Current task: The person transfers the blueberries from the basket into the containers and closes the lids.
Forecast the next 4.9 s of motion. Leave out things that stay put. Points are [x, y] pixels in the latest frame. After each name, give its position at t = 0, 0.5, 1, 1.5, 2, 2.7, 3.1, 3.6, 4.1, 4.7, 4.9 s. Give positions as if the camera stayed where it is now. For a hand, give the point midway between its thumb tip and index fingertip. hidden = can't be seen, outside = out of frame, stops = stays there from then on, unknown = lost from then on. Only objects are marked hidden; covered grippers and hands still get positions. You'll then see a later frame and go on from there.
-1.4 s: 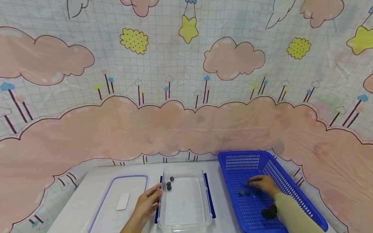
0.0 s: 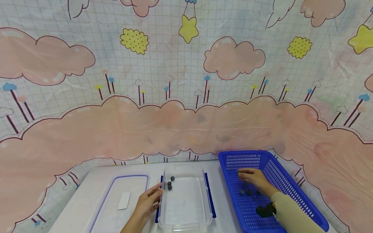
dark blueberry: [240, 174] [235, 175] [230, 174] [225, 173] [215, 172] [207, 168] [200, 168] [192, 171] [185, 169] [177, 174] [176, 176]
right hand: [235, 172] [230, 173] [225, 172] [221, 171] [211, 171] [203, 167] [197, 167] [189, 169] [182, 168] [173, 173] [172, 176]

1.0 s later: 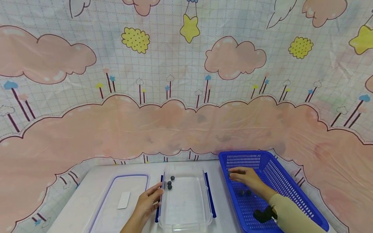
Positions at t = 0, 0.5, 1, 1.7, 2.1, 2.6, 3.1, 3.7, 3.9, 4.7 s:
dark blueberry: [230, 173] [225, 173] [215, 172] [207, 168] [201, 168] [193, 171] [185, 169] [177, 174] [176, 176] [175, 181]
right hand: [225, 172] [221, 171] [211, 170] [203, 167] [197, 166] [189, 169] [182, 168] [173, 172] [172, 175] [171, 176]

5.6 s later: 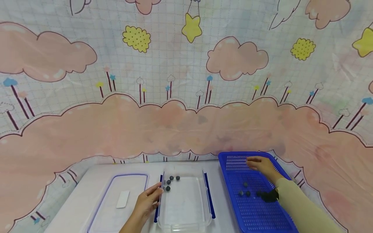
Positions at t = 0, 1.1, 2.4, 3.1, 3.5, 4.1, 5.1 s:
dark blueberry: [245, 184] [246, 186] [246, 176] [243, 172] [240, 170] [230, 169] [212, 167]
right hand: [242, 160] [242, 185] [241, 174] [238, 170] [235, 169] [225, 168] [207, 166]

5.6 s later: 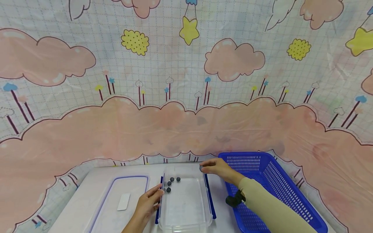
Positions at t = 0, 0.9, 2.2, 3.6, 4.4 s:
dark blueberry: [201, 168] [184, 172] [175, 182] [171, 205] [171, 205]
right hand: [197, 167] [179, 172] [171, 182] [206, 160] [251, 189]

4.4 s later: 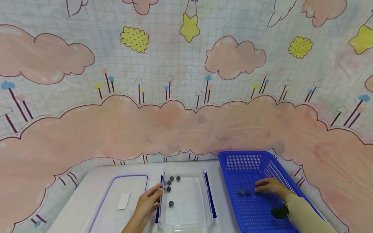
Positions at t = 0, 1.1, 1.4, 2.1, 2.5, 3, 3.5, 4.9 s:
dark blueberry: [258, 192] [257, 192] [257, 191] [254, 185] [250, 181] [242, 177] [237, 177] [211, 174]
right hand: [251, 187] [252, 192] [252, 191] [249, 185] [245, 181] [237, 177] [232, 176] [207, 175]

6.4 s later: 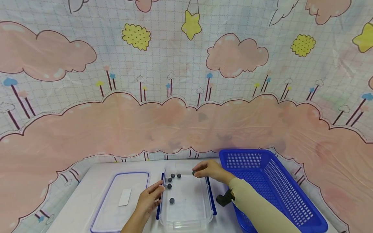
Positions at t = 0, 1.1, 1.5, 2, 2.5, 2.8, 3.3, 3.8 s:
dark blueberry: [194, 172] [180, 173] [179, 177] [179, 182] [180, 185] [180, 185] [178, 189] [178, 189]
right hand: [190, 173] [176, 173] [174, 177] [175, 182] [175, 185] [176, 185] [181, 169] [231, 160]

